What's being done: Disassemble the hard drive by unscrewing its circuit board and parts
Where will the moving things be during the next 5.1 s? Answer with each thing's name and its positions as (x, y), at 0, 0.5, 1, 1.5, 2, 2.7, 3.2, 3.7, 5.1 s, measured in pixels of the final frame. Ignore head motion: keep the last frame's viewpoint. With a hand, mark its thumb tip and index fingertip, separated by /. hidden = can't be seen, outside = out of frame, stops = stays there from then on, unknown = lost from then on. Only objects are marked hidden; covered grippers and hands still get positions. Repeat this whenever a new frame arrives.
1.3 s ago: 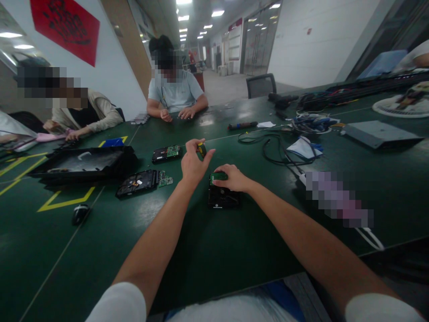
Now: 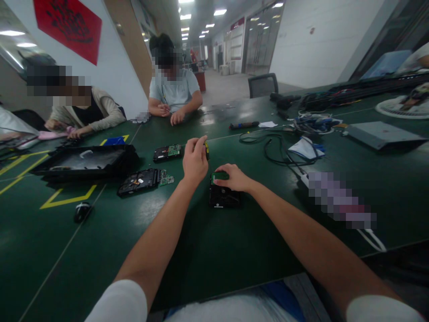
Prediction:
left hand: (203, 146)/(206, 137) (209, 149)/(207, 138) (210, 148)/(204, 140) (208, 147)/(209, 139) (210, 148)/(205, 141) (207, 146)/(212, 138) (209, 147)/(214, 140) stops

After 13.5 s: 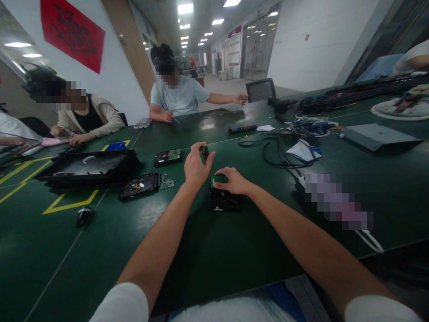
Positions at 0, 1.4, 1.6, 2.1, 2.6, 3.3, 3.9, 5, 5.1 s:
yellow and black screwdriver: (204, 154) (210, 155) (212, 157) (212, 155) (208, 154) (209, 158) (208, 160) (203, 159) (203, 159)
left hand: (212, 154)/(205, 145) (215, 154)/(214, 150) (216, 154)/(218, 150) (218, 153)/(219, 150) (217, 150)/(220, 151) (210, 148)/(214, 151) (209, 150)/(213, 153) (203, 148)/(206, 152) (202, 149)/(205, 151)

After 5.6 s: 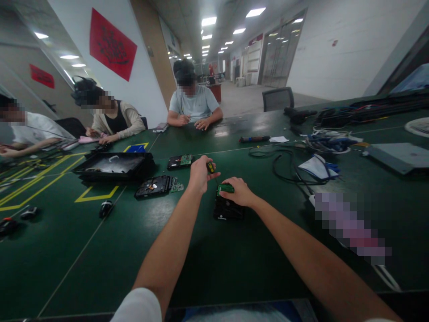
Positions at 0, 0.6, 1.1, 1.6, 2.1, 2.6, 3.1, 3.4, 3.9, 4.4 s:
left hand: (209, 159)/(212, 160) (213, 159)/(213, 160) (213, 158)/(215, 161) (215, 158)/(216, 161) (216, 159)/(215, 161) (218, 159)/(219, 162) (220, 160)/(221, 163) (217, 159)/(218, 162) stops

